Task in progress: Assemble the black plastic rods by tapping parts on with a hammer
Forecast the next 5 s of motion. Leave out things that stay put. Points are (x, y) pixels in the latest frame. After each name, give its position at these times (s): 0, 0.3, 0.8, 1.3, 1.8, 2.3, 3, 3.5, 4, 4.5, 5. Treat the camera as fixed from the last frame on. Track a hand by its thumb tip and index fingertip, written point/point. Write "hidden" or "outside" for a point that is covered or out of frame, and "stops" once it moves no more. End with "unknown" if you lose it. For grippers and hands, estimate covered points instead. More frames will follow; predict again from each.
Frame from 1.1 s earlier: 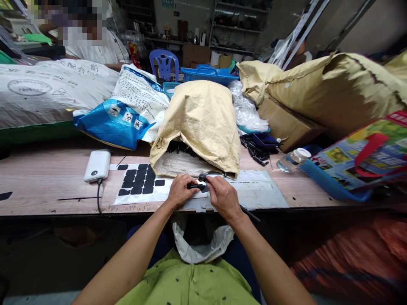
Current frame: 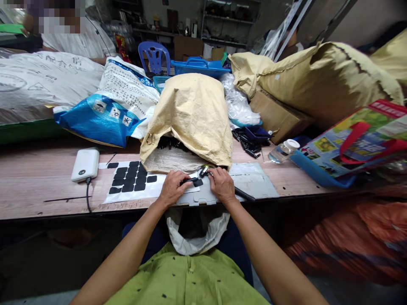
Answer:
small hammer: (211, 175) (211, 174) (211, 174) (210, 175) (210, 175) (210, 176) (210, 178) (210, 179) (211, 179) (211, 179) (238, 191)
black plastic rod: (189, 180) (200, 222) hidden hidden hidden hidden hidden hidden hidden hidden hidden
left hand: (192, 183)/(192, 181) (200, 222)/(200, 223) (195, 226)/(197, 223) (198, 170)/(201, 167) (196, 168)/(198, 164) (196, 168)/(198, 164) (197, 168)/(198, 164) (198, 167)/(198, 164) (205, 162)/(204, 163) (200, 163)/(202, 161) (226, 162)/(222, 157)
right hand: (211, 176)/(208, 172) (211, 176)/(208, 172) (211, 176)/(208, 172) (211, 177)/(208, 174) (210, 178)/(208, 175) (210, 179)/(209, 177) stops

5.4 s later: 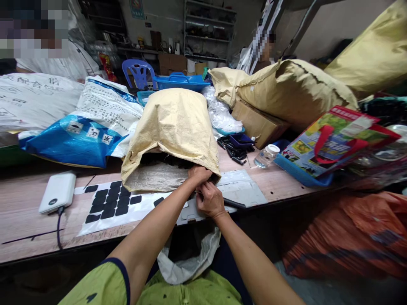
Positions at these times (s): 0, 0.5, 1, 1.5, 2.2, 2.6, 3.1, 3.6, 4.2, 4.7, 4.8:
small hammer: (226, 202) (199, 192) (199, 191) (205, 194) (204, 189) (203, 191) (206, 195) (207, 195) (206, 189) stops
black plastic rod: hidden (186, 173) (182, 174) (177, 180) (178, 192) (175, 195) (179, 188) stops
right hand: (200, 194)/(198, 192) (199, 194)/(198, 192) (200, 182)/(199, 183) (214, 187)/(214, 190) (210, 193)/(205, 190) (209, 195)/(202, 190) (212, 200)/(206, 195) (212, 199)/(207, 192) (211, 195)/(209, 188) (203, 188)/(207, 188) (203, 188)/(207, 188)

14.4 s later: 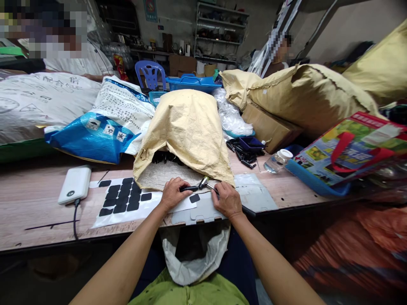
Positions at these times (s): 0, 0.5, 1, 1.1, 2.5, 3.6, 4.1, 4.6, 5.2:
small hammer: (212, 189) (214, 189) (197, 192) (195, 192) (217, 187) (215, 195) stops
black plastic rod: (189, 188) (189, 189) (186, 188) (185, 188) (203, 217) hidden hidden hidden hidden
left hand: (191, 191)/(190, 187) (190, 192)/(190, 188) (191, 190)/(190, 189) (191, 191)/(190, 189) (201, 217)/(202, 216) (211, 171)/(213, 169) (230, 175)/(232, 169) (206, 177)/(210, 177) (194, 177)/(193, 175)
right hand: (214, 190)/(216, 191) (214, 189)/(214, 190) (201, 196)/(195, 185) (201, 196)/(194, 186) (220, 191)/(217, 186) (219, 198)/(215, 193) stops

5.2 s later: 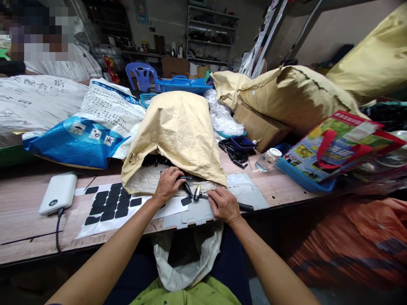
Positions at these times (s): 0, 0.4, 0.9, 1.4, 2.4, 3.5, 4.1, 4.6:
small hammer: (207, 196) (207, 196) (207, 196) (203, 199) (188, 198) (211, 191) stops
black plastic rod: (183, 178) (184, 189) (179, 192) (182, 194) (178, 194) (182, 193) hidden hidden
left hand: (185, 179)/(184, 177) (186, 189)/(186, 189) (179, 194)/(179, 188) (182, 197)/(180, 193) (181, 196)/(182, 193) (181, 196)/(181, 192) (180, 247)/(182, 245) (195, 212)/(195, 215)
right hand: (210, 198)/(208, 195) (210, 198)/(208, 194) (210, 197)/(208, 194) (207, 201)/(201, 196) (195, 201)/(187, 191) (215, 194)/(211, 188) stops

